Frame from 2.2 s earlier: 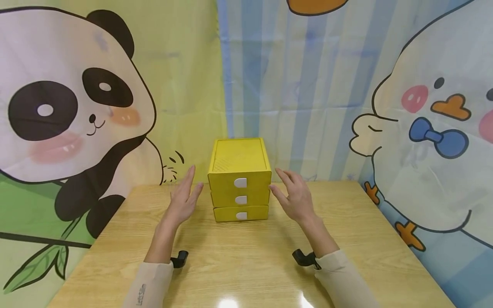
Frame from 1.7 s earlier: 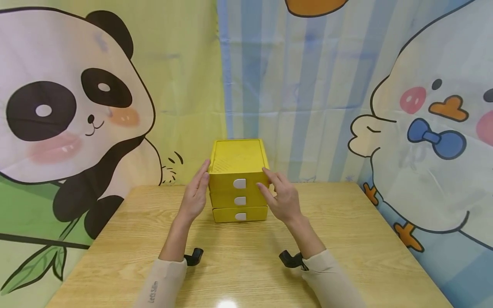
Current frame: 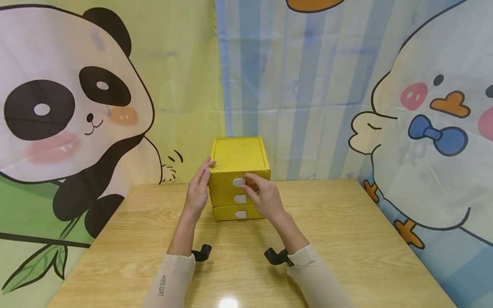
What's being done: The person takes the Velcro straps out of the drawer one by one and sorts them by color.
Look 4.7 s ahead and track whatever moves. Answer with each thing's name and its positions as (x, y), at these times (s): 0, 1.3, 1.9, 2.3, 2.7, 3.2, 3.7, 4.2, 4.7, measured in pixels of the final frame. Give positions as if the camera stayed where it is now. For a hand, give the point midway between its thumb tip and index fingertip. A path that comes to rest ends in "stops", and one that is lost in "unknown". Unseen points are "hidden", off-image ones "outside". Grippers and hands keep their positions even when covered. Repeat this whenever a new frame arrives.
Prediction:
yellow drawer with white tab: (240, 181) (239, 190) (238, 198) stops
right hand: (239, 184) (240, 195) (242, 206) (242, 210) (250, 186) (238, 189) (236, 196) stops

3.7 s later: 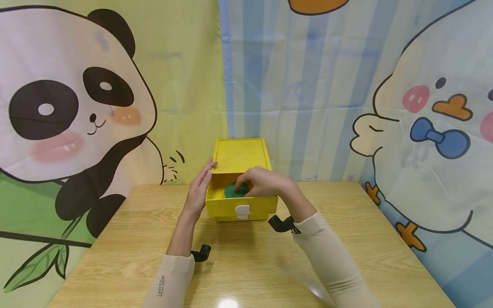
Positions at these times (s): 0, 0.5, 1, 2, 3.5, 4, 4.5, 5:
large green Velcro roll: (236, 190) (238, 190) (239, 189) (253, 176) (289, 170) (289, 178) (288, 186) (287, 192)
right hand: (237, 197) (238, 197) (239, 196) (255, 185) (284, 176) (285, 184) (283, 191) (282, 197)

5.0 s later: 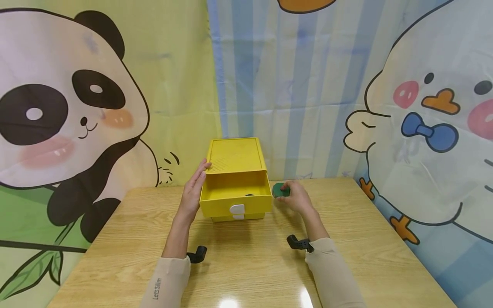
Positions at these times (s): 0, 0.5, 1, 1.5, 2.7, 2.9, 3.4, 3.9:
large green Velcro roll: (281, 190) (277, 195) (277, 196) stops
right hand: (278, 195) (274, 201) (274, 200) (276, 174) (243, 186) (237, 190) (236, 198) (239, 196)

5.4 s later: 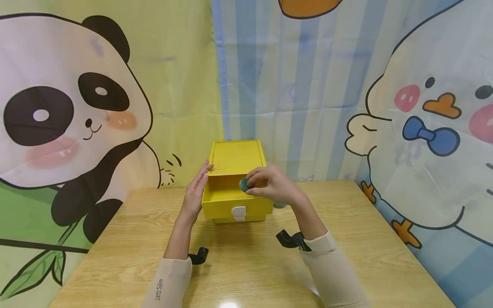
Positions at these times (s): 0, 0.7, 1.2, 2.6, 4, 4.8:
small green Velcro roll: (245, 184) (265, 174) (272, 171) (287, 186) (295, 200) hidden
right hand: (244, 192) (262, 180) (268, 178) (283, 191) (292, 201) (288, 189)

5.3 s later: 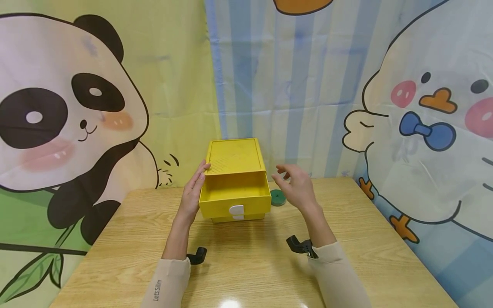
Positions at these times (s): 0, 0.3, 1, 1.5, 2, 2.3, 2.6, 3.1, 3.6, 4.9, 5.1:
yellow drawer with white tab: (236, 201) (236, 201) (236, 201) (236, 201) (236, 201) (236, 201) (236, 201) (235, 200) (235, 194) (235, 184) (235, 183)
right hand: (272, 172) (267, 174) (254, 181) (249, 188) (249, 200) (245, 208) (241, 211) (239, 207) (238, 198) (237, 190) (237, 190)

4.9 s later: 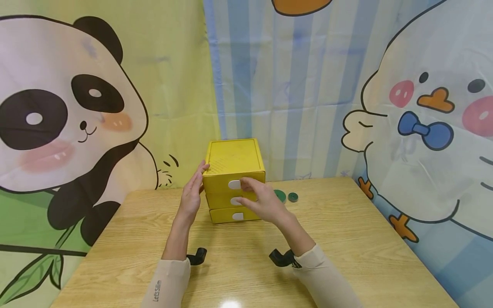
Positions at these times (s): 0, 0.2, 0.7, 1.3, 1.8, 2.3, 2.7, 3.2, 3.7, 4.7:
yellow drawer with white tab: (235, 201) (235, 201) (235, 201) (235, 201) (235, 201) (235, 202) (235, 206) (234, 211) (234, 218) (234, 220)
right hand: (236, 190) (236, 190) (237, 191) (237, 202) (236, 203) (238, 204) (237, 209) (237, 215) (240, 225) (227, 205)

